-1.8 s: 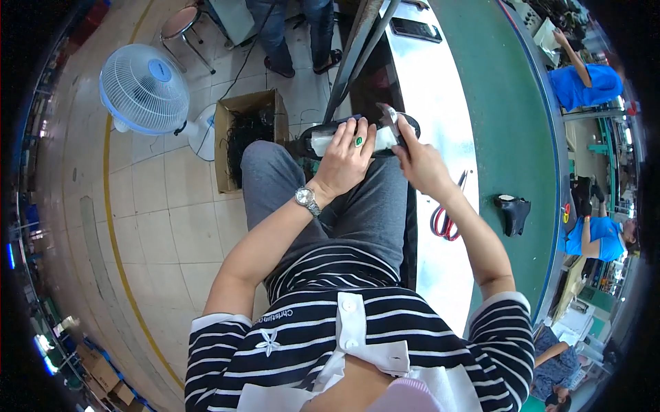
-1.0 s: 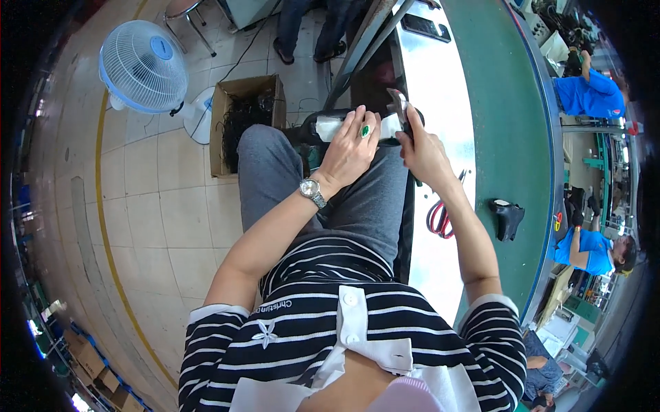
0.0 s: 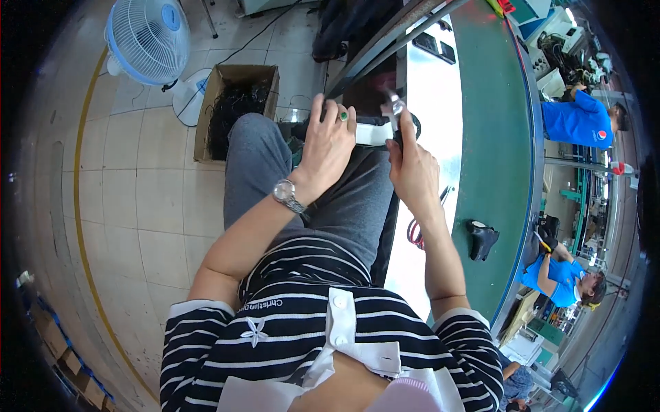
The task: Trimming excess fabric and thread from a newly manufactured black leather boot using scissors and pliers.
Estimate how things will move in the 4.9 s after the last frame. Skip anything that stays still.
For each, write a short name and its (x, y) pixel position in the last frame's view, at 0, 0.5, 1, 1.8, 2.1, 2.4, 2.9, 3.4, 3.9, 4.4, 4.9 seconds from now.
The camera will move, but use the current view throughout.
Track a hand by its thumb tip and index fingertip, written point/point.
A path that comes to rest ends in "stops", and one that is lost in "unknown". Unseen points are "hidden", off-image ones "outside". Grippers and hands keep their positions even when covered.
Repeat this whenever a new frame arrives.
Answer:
black leather ankle boot: (365, 131) (365, 128) (371, 130) (297, 158) (317, 170) stops
green-handled lasting pliers: (397, 126) (376, 131) (360, 130) (347, 179) (334, 182) (334, 188) (343, 178) (335, 115) (326, 143) (329, 165) (326, 203)
left hand: (343, 132)/(349, 109) (338, 142)/(347, 116) (337, 149)/(329, 91) (279, 150)/(269, 158) (292, 176)/(287, 183) (305, 187)/(300, 166) (316, 149)/(319, 130) (318, 150)/(316, 131) (318, 166)/(317, 138) (307, 178)/(309, 146) (294, 173)/(305, 152)
right hand: (390, 149)/(400, 110) (376, 146)/(385, 105) (362, 147)/(370, 111) (350, 202)/(345, 161) (346, 203)/(329, 162) (345, 205)/(322, 169) (358, 193)/(328, 161) (338, 138)/(323, 94) (340, 160)/(316, 124) (344, 178)/(323, 145) (356, 206)/(313, 193)

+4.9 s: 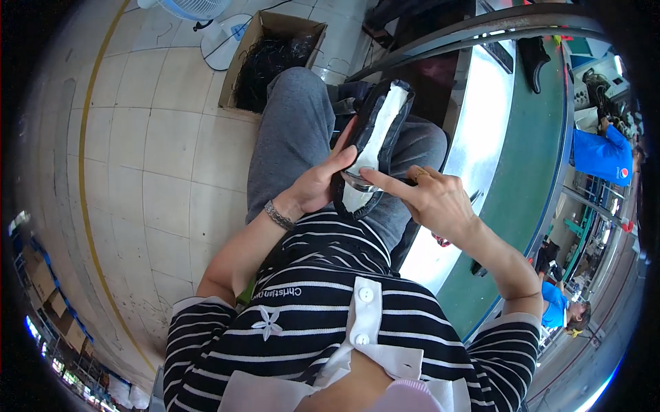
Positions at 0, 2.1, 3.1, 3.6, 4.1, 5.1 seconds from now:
black leather ankle boot: (372, 147) (361, 142) (369, 137) (355, 163) (360, 142) (508, 212)
green-handled lasting pliers: (379, 184) (367, 192) (457, 176) stops
left hand: (348, 143)/(357, 122) (362, 212)/(361, 195) (374, 197)/(386, 104) (362, 217)/(374, 136) (371, 200)/(379, 120) (408, 180)/(427, 152)
right hand: (403, 192)/(366, 171) (381, 207)/(346, 171) (453, 188)/(467, 175) (389, 213)/(411, 160) (412, 218)/(431, 164) (509, 165)/(515, 161)

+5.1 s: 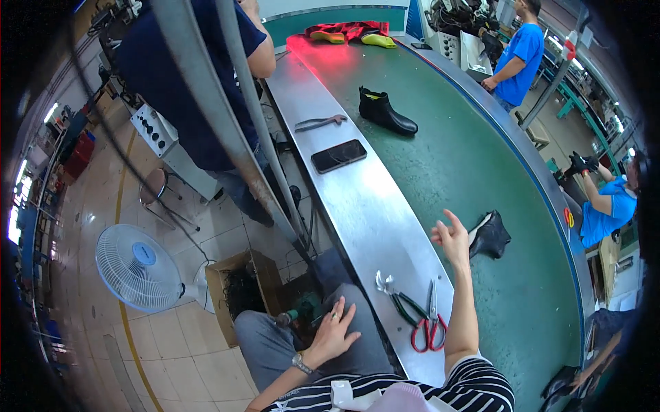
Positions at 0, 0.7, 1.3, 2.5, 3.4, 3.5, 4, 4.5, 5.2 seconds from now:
black leather ankle boot: (385, 113) (381, 112) (420, 225) (276, 369) (289, 357) (291, 356) (291, 357) (291, 354) (287, 360)
green-handled lasting pliers: (400, 300) (400, 300) (400, 300) (391, 293) (289, 340) (289, 340) (290, 340) (262, 330) (278, 335)
thin black tie thread: hidden hidden hidden (266, 347) (289, 335) (290, 333) (287, 335) stops
left hand: (358, 335)/(355, 305) (362, 324)/(358, 300) (364, 325)/(348, 276) (269, 360)/(277, 347) (272, 316)/(270, 303) (272, 315)/(272, 302) (269, 313)/(272, 303) (271, 315)/(269, 302) (268, 325)/(264, 303)
right hand: (439, 224)/(443, 210) (387, 112)/(391, 103) (447, 204)/(449, 196) (393, 292)/(394, 286) (296, 345)/(292, 319) (297, 344)/(292, 317) (310, 345)/(296, 317) (299, 330)/(270, 303) (308, 331)/(283, 305)

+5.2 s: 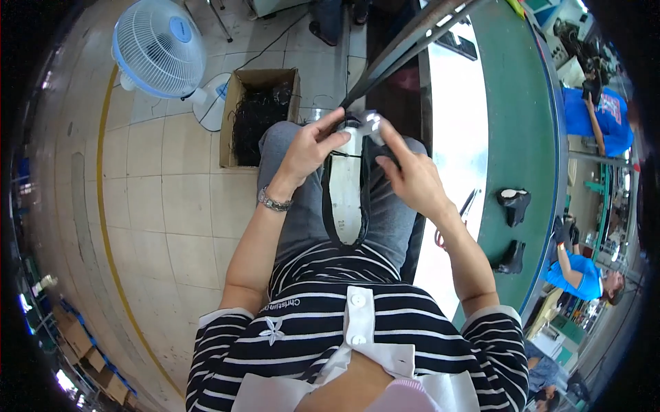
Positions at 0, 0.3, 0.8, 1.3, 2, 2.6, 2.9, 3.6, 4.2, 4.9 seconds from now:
black leather ankle boot: (345, 185) (351, 180) (354, 183) (352, 190) (361, 191) (361, 191) (361, 191) (405, 150) (402, 142) (398, 145)
green-handled lasting pliers: (384, 144) (452, 165) (452, 183) (452, 183) (452, 183) (452, 183) (452, 183) (462, 179) (433, 171) (434, 164)
red-handled scissors: (455, 221) (455, 221) (450, 235) (387, 233) (463, 222) stops
thin black tie thread: (346, 156) (344, 153) (349, 156) (352, 161) (306, 91) hidden hidden hidden hidden hidden
left hand: (345, 135)/(341, 111) (337, 166)/(332, 135) (340, 153)/(337, 153) (340, 158)/(338, 155) (310, 92)/(306, 84) (343, 159)/(341, 147) (237, 93)/(225, 76) (407, 154)/(407, 124) (408, 123)/(398, 104) (384, 163)/(401, 133)
right hand: (386, 161)/(384, 120) (439, 176)/(461, 161) (439, 245)/(443, 242) (401, 246)/(366, 248) (452, 225)/(462, 225) (449, 208)/(459, 201) (448, 183)/(462, 178) (461, 174)/(455, 173) (430, 172)/(426, 145) (434, 176)/(437, 139)

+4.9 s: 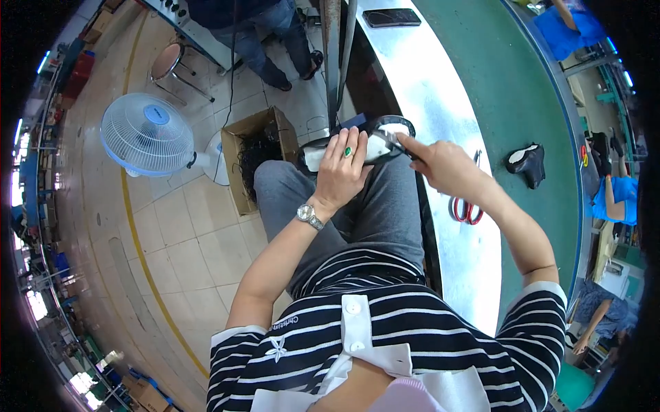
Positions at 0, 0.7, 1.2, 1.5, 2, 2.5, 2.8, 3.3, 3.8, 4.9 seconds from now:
black leather ankle boot: (358, 147) (353, 143) (352, 141) (353, 140) (349, 136) (343, 137) (340, 138) (343, 141) (306, 199) (312, 200)
green-handled lasting pliers: (404, 149) (404, 119) (395, 115) (381, 123) (370, 123) (357, 137) (346, 135) (344, 147) (369, 189) (335, 208)
left hand: (366, 166)/(365, 133) (370, 160)/(365, 129) (373, 157)/(366, 130) (372, 151)/(368, 133) (344, 155)/(336, 124) (347, 159)/(336, 131) (332, 165)/(321, 133) (331, 166)/(313, 124) (319, 202)/(300, 181) (306, 182)/(318, 162)
right hand: (414, 160)/(401, 123) (400, 133)/(404, 103) (393, 137)/(390, 104) (391, 138)/(387, 101) (379, 143)/(368, 104) (370, 151)/(357, 112) (360, 151)/(349, 111) (353, 153)/(346, 117) (374, 206)/(368, 172) (355, 220)/(324, 193)

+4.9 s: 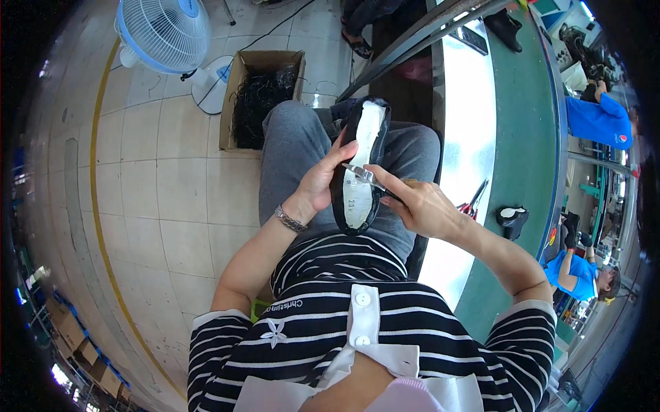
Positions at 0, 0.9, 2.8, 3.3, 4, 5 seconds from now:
black leather ankle boot: (361, 167) (357, 169) (364, 166) (363, 165) (360, 171) (383, 172)
green-handled lasting pliers: (379, 184) (380, 133) (362, 209) (363, 208) (376, 132) (459, 183)
left hand: (353, 144)/(359, 128) (364, 157)/(357, 127) (357, 218)/(360, 193) (361, 223)/(364, 213) (362, 189)/(357, 160) (372, 225)/(372, 137)
right hand: (387, 203)/(369, 164) (387, 152)/(372, 112) (380, 228)/(338, 206) (384, 218)/(350, 189) (382, 142)/(360, 107) (453, 190)/(466, 178)

